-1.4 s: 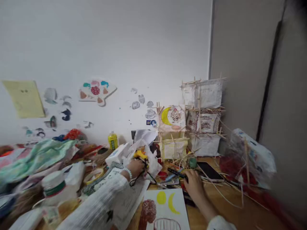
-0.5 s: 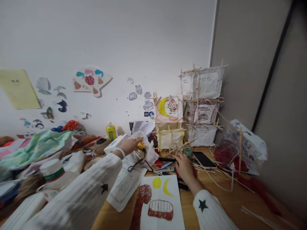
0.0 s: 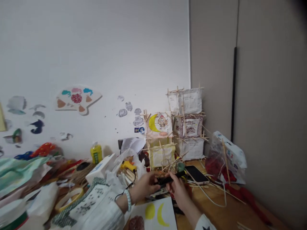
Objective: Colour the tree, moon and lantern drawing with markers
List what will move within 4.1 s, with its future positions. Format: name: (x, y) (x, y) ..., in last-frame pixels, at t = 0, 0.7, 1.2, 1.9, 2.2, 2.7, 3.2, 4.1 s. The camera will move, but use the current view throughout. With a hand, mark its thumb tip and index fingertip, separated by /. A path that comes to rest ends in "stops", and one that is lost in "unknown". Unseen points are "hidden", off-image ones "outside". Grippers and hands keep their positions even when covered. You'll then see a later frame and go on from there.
black marker with yellow end: (173, 177) (168, 178) (171, 180) (190, 224) outside (157, 198) (164, 190) (171, 228)
black marker cap: (162, 181) (153, 176) (155, 179) (123, 201) (138, 205) (130, 196) (135, 210) (140, 218)
tree, moon and lantern drawing: (153, 221) (153, 221) (153, 221) (153, 221) (153, 221) (152, 228) (151, 227) outside
left hand: (161, 185)/(162, 179) (155, 180)/(157, 175) (157, 182)/(158, 176) (126, 202)/(126, 204) (140, 217)/(140, 210) (138, 198)/(136, 196) (138, 210)/(142, 211) (141, 226)/(142, 221)

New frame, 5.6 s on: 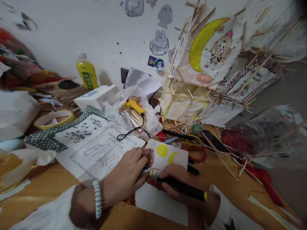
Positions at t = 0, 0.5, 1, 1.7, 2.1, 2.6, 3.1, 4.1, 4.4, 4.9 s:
right hand: (163, 184)/(160, 184) (162, 181)/(160, 180) (163, 182)/(159, 176) (162, 182)/(160, 180) (164, 180)/(160, 177) (163, 183)/(158, 178) (165, 183)/(162, 182) stops

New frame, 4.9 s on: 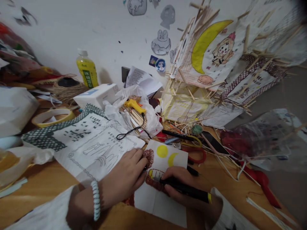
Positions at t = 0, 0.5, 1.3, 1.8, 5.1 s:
right hand: (167, 187)/(163, 183) (167, 186)/(163, 184) (168, 184)/(164, 180) (168, 182)/(164, 179) (165, 179)/(163, 177)

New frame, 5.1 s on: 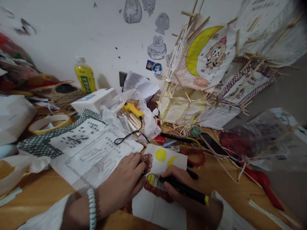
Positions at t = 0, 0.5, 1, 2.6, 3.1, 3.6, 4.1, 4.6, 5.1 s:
black marker with yellow end: (185, 190) (186, 191) (186, 189) (210, 156) (207, 163) (227, 158) (190, 169) (186, 171) (185, 172)
black marker cap: hidden hidden hidden (139, 153) (145, 151) (145, 147) (153, 162) (154, 164) (155, 165)
tree, moon and lantern drawing: (158, 187) (158, 188) (158, 187) (159, 183) (160, 183) (163, 189) (163, 194) (162, 195) (162, 197)
left hand: (144, 176)/(144, 176) (143, 176)/(145, 175) (144, 176)/(145, 175) (140, 166)/(145, 157) (149, 173)/(151, 157) (157, 167)/(151, 153) (151, 173)/(156, 167) (154, 174)/(155, 169) (160, 175)/(157, 169)
right hand: (165, 184)/(163, 182) (166, 185)/(163, 183) (167, 184)/(164, 184) (207, 146)/(201, 137) (194, 157)/(183, 159) (224, 148)/(210, 150) (169, 173)/(173, 175) (167, 176)/(171, 178) (167, 176)/(171, 179)

